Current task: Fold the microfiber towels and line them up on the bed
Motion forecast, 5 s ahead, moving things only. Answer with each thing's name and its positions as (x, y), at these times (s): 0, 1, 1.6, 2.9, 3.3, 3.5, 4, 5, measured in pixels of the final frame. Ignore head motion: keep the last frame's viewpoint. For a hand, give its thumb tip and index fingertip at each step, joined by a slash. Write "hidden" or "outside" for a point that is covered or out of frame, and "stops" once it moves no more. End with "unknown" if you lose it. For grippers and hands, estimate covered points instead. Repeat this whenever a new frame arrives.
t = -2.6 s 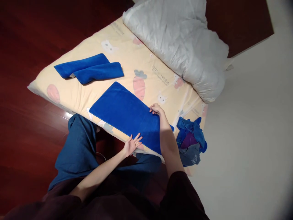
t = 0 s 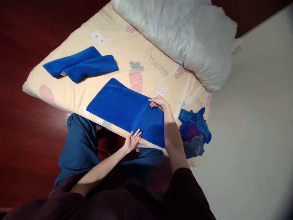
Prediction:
blue microfiber towel: (130, 114) (201, 109) (208, 150) (185, 128) (179, 119) (173, 128) (159, 205) (155, 109)

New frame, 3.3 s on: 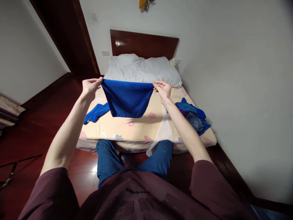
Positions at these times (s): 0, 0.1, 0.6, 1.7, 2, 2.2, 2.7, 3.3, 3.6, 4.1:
blue microfiber towel: (128, 98) (128, 100) (135, 121) (135, 108) (134, 124) (134, 124) (134, 126) (133, 126) stops
left hand: (103, 77)/(102, 81) (105, 81)/(103, 83) (109, 110)/(106, 113) (119, 115)/(118, 117) (120, 134)/(119, 137) (119, 132)/(119, 135) (117, 135)/(117, 137) (142, 140)/(141, 142) (145, 137)/(145, 137) (146, 137)/(146, 138)
right hand: (152, 81)/(155, 83) (152, 85)/(155, 87) (165, 117)/(166, 117) (147, 118)/(151, 119) (145, 135)/(148, 137) (147, 134)/(148, 136) unknown

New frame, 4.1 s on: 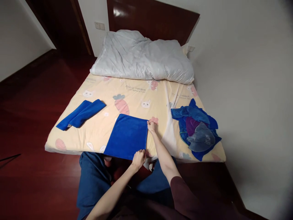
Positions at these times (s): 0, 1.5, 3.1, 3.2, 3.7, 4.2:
left hand: (144, 154)/(144, 154) (122, 126)/(123, 119) (108, 154)/(109, 149) (108, 155)/(110, 151) (108, 150)/(111, 147) (109, 148)/(111, 146)
right hand: (148, 121)/(148, 125) (141, 126)/(144, 120) (145, 159)/(146, 160) (145, 160)/(145, 158) (145, 161)/(142, 157) (145, 157)/(143, 153)

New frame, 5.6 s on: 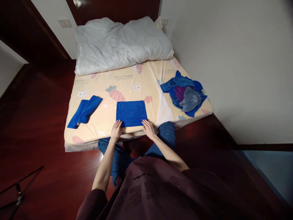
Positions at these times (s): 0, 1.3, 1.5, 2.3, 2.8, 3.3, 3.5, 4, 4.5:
blue microfiber towel: (131, 114) (133, 115) (133, 116) (132, 115) (132, 115) (133, 120) stops
left hand: (120, 128)/(123, 122) (120, 129)/(120, 128) (119, 127)/(119, 127) (128, 129)/(128, 121) (123, 127)/(125, 120) (120, 135)/(123, 126) (119, 134)/(121, 127) (118, 128)/(117, 127) (118, 127)/(115, 124)
right hand: (144, 126)/(141, 121) (151, 121)/(150, 121) (150, 118)/(151, 121) (141, 124)/(137, 119) (147, 123)/(142, 117) (150, 124)/(144, 120) (151, 124)/(146, 119) (148, 118)/(149, 120) (148, 116)/(149, 113)

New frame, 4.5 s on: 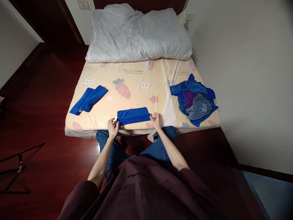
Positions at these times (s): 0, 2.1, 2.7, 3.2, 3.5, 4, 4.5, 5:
blue microfiber towel: (133, 116) (133, 116) (132, 116) (132, 116) (132, 117) (132, 116) (126, 110) (108, 100)
left hand: (118, 122)/(115, 118) (117, 119)/(116, 117) (130, 123)/(130, 116) (121, 129)/(118, 125) (121, 122)/(121, 124) (120, 118)/(117, 123) (114, 108)/(113, 108) (97, 94)/(97, 89)
right hand: (151, 116)/(152, 113) (147, 115)/(147, 114) (133, 121)/(131, 115) (146, 115)/(144, 110) (147, 115)/(141, 111) (146, 117)/(142, 113) (139, 118)/(139, 114) (112, 113)/(114, 110)

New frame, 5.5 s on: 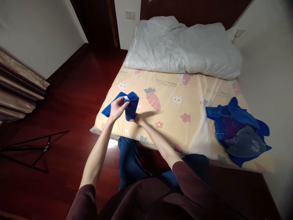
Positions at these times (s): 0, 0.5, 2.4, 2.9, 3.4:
blue microfiber towel: (131, 106) (129, 107) (126, 103) stops
gray microfiber towel: (246, 143) (246, 143) (253, 140) (224, 146) (187, 158)
left hand: (129, 102)/(128, 99) (126, 101)/(123, 95) unknown

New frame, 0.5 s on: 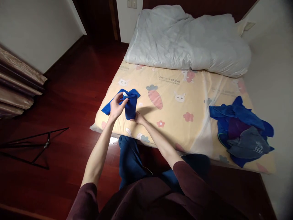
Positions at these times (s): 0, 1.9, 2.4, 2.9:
gray microfiber towel: (249, 144) (256, 142) (228, 148) (189, 159)

